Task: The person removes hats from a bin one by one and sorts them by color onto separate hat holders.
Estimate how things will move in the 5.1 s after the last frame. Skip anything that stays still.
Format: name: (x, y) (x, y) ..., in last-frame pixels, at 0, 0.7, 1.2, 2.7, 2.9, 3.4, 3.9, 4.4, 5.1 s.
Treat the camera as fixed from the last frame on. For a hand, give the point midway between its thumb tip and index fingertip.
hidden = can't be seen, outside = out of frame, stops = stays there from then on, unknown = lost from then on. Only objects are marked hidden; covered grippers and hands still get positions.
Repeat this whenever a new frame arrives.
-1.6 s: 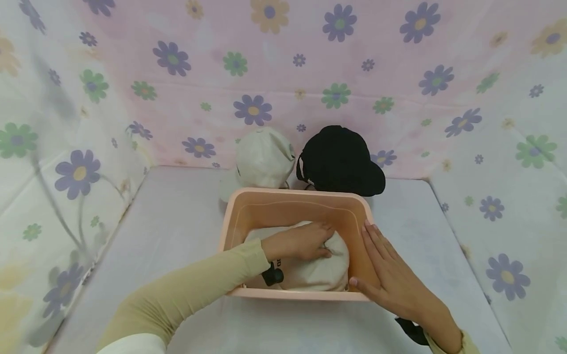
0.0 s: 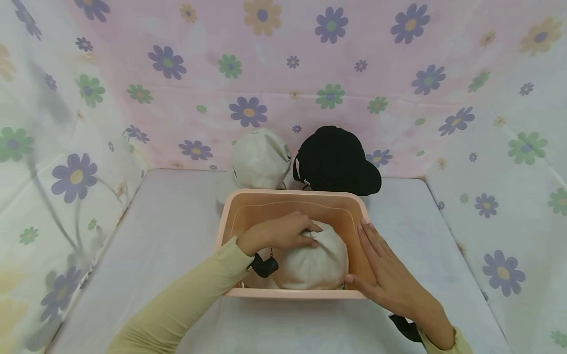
off-white baseball cap: (307, 259) (312, 256) (309, 241) (262, 151) (261, 160) (264, 163) (263, 163) (258, 163) (258, 163)
left hand: (315, 243) (317, 234) (311, 203) (253, 118) (258, 132) (264, 138) (264, 137) (243, 128) (204, 159)

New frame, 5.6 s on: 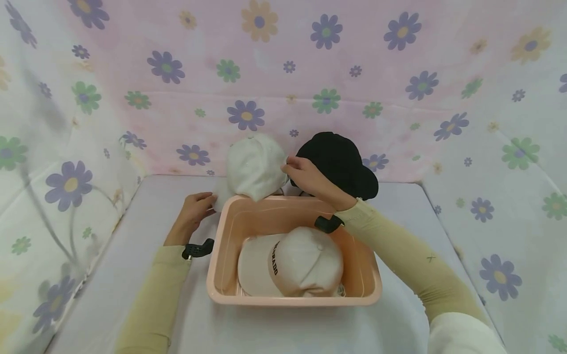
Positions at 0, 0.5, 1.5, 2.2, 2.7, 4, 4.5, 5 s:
left hand: (210, 195) (208, 198) (205, 181) (205, 189) (207, 192) (242, 161) (293, 194) (315, 216)
right hand: (278, 161) (273, 157) (273, 145) (267, 158) (271, 160) (320, 194) (339, 234) (343, 249)

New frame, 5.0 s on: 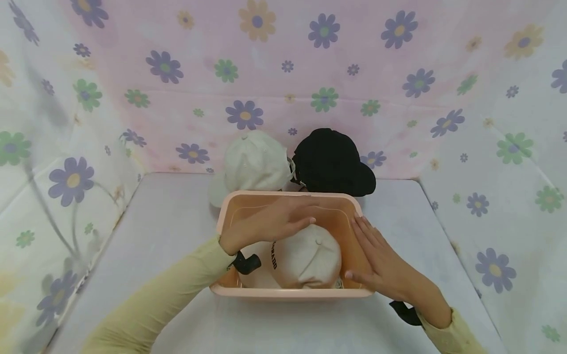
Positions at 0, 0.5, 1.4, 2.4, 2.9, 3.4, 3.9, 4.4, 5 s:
off-white baseball cap: (299, 259) (299, 259) (300, 265) (302, 264) (304, 263) (306, 261) (308, 256) (311, 247) (302, 221)
left hand: (315, 214) (322, 231) (322, 243) (318, 241) (320, 238) (320, 234) (320, 229) (314, 215) (297, 176)

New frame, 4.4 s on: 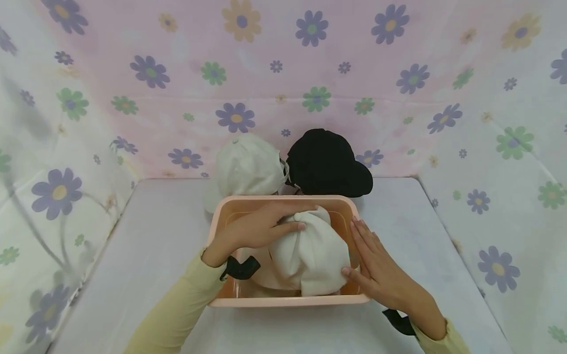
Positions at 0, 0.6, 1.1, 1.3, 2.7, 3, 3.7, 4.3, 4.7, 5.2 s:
off-white baseball cap: (303, 253) (291, 227) (271, 195) (257, 180) (256, 166) (254, 166) (246, 166) stops
left hand: (306, 219) (286, 181) (261, 148) (248, 132) (251, 139) (250, 140) (233, 135) (197, 152) (189, 183) (192, 197)
right hand: (341, 246) (341, 245) (342, 246) (341, 246) (342, 245) (341, 246) (341, 246) (318, 212) (280, 144) (266, 145)

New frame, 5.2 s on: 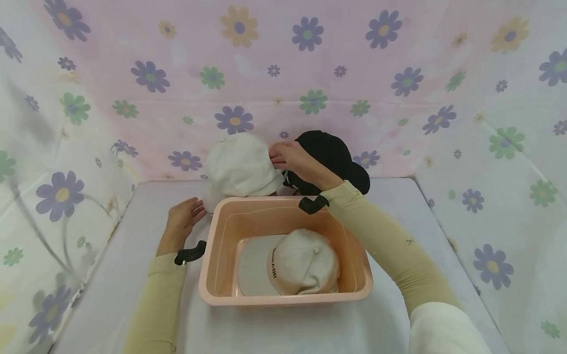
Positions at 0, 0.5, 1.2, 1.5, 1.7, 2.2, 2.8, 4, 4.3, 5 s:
off-white baseball cap: (242, 168) (240, 168) (239, 155) (242, 155) (242, 158) (242, 160) (242, 168) stops
left hand: (192, 198) (193, 193) (190, 171) (193, 172) (194, 173) (195, 174) (202, 187) (204, 195) (200, 195) (182, 181)
right hand: (264, 147) (262, 152) (260, 144) (259, 145) (262, 144) (259, 149) (256, 162) (260, 165) (261, 164) (299, 152)

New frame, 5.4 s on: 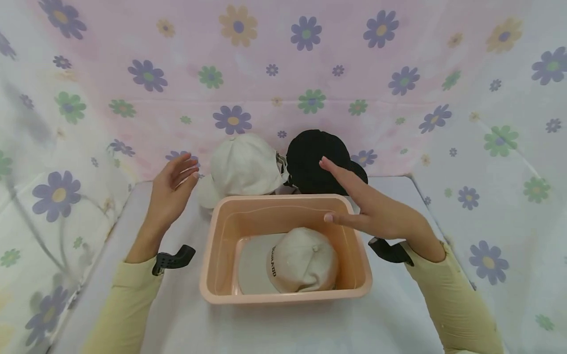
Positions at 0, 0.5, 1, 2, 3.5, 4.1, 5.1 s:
off-white baseball cap: (293, 262) (293, 262) (293, 262) (293, 262) (296, 266) (303, 259) (293, 211)
left hand: (191, 164) (242, 169) (288, 197) (312, 243) (315, 243) (317, 241) (288, 176)
right hand: (319, 187) (328, 231) (333, 248) (334, 246) stops

